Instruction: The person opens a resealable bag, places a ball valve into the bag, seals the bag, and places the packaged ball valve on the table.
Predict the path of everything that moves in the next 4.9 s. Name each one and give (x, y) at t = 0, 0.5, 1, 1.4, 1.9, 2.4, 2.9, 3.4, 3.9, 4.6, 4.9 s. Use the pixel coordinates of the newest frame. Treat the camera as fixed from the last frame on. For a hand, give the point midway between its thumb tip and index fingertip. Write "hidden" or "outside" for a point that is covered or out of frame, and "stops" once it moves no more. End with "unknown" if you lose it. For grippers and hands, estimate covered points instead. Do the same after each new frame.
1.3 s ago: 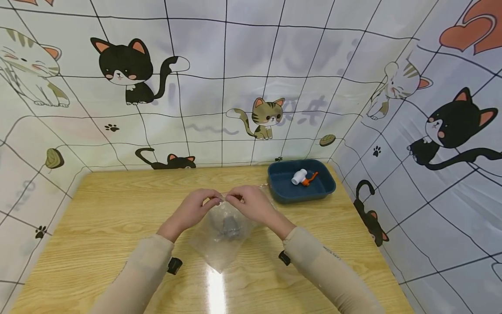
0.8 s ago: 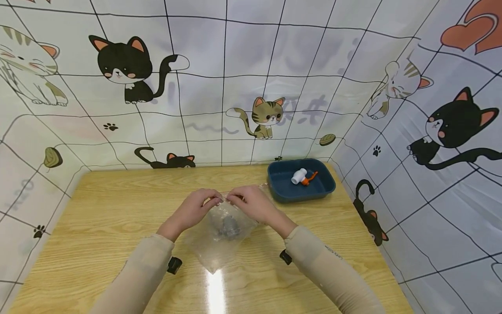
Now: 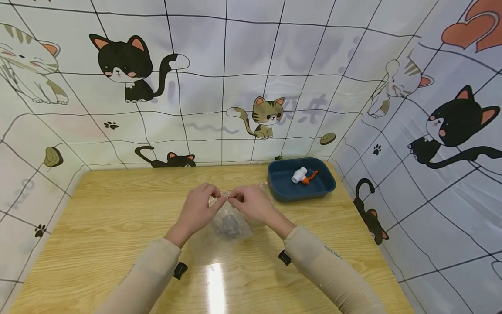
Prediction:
clear resealable plastic bag: (217, 227) (219, 222) (217, 223) (217, 223) (219, 225) (220, 223) (221, 222) (224, 221) (225, 219) stops

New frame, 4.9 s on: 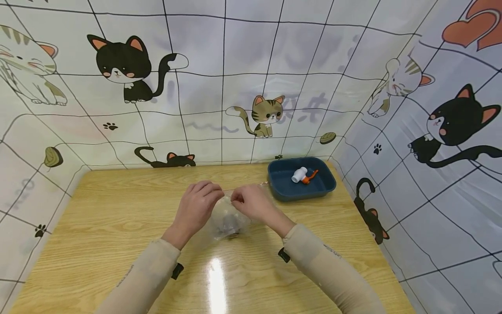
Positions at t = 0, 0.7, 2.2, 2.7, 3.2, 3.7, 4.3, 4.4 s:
left hand: (224, 196) (223, 194) (229, 209) (225, 213) stops
right hand: (234, 202) (242, 207) (240, 203) (247, 200) (244, 205) (242, 205) (242, 203) (243, 201)

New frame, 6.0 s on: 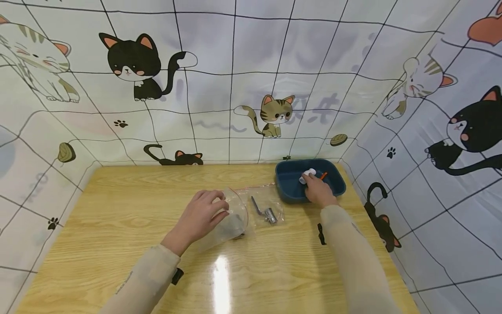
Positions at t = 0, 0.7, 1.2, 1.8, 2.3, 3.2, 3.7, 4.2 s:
white ball valve with orange handle: (310, 176) (308, 176) (307, 176) (300, 183) (299, 186) (299, 185) (297, 172) (273, 171)
right hand: (308, 181) (304, 180) (305, 181) (302, 181) (299, 186) (306, 183) (304, 169) (281, 168)

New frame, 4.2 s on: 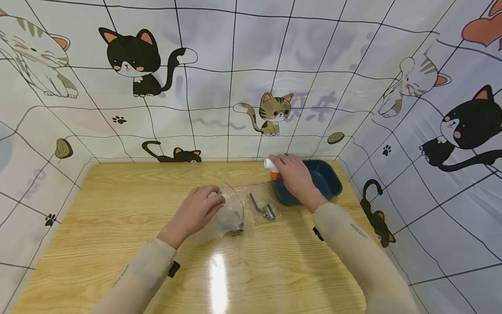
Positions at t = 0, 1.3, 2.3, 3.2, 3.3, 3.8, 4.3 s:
white ball valve with orange handle: (273, 167) (239, 200) (237, 201) (232, 212) (230, 211) (224, 215) (212, 217)
left hand: (226, 205) (230, 205) (231, 201) (231, 201) (230, 201) (226, 197) (214, 192)
right hand: (280, 165) (245, 197) (237, 198) (233, 209) (231, 206) (231, 213) (231, 213)

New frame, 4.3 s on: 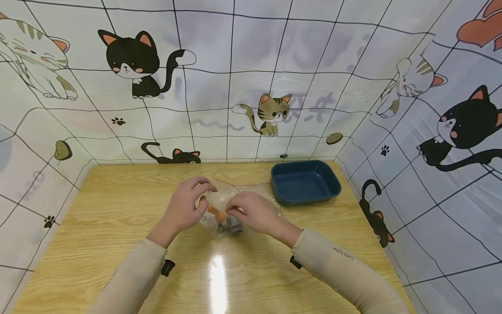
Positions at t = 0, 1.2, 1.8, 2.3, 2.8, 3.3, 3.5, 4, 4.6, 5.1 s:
clear resealable plastic bag: (217, 215) (226, 223) (249, 228) (238, 235) (237, 230) stops
white ball valve with orange handle: (211, 217) (225, 234) (247, 240) (241, 246) (240, 241) stops
left hand: (213, 193) (210, 217) (239, 230) (234, 218) (229, 208) stops
right hand: (230, 213) (244, 211) (261, 210) (253, 210) (246, 209) (249, 209) (247, 210) (233, 207) (228, 211) (230, 211)

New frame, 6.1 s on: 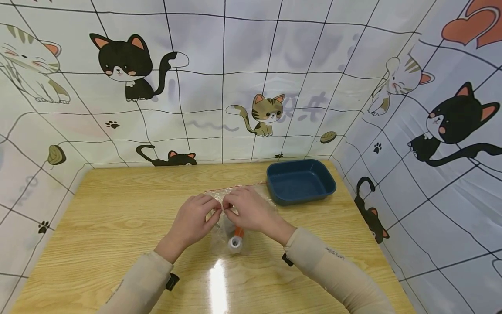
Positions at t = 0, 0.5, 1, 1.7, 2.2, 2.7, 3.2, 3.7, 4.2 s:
right hand: (229, 210) (231, 211) (233, 211) (234, 212) (230, 212) (230, 212) (236, 211) stops

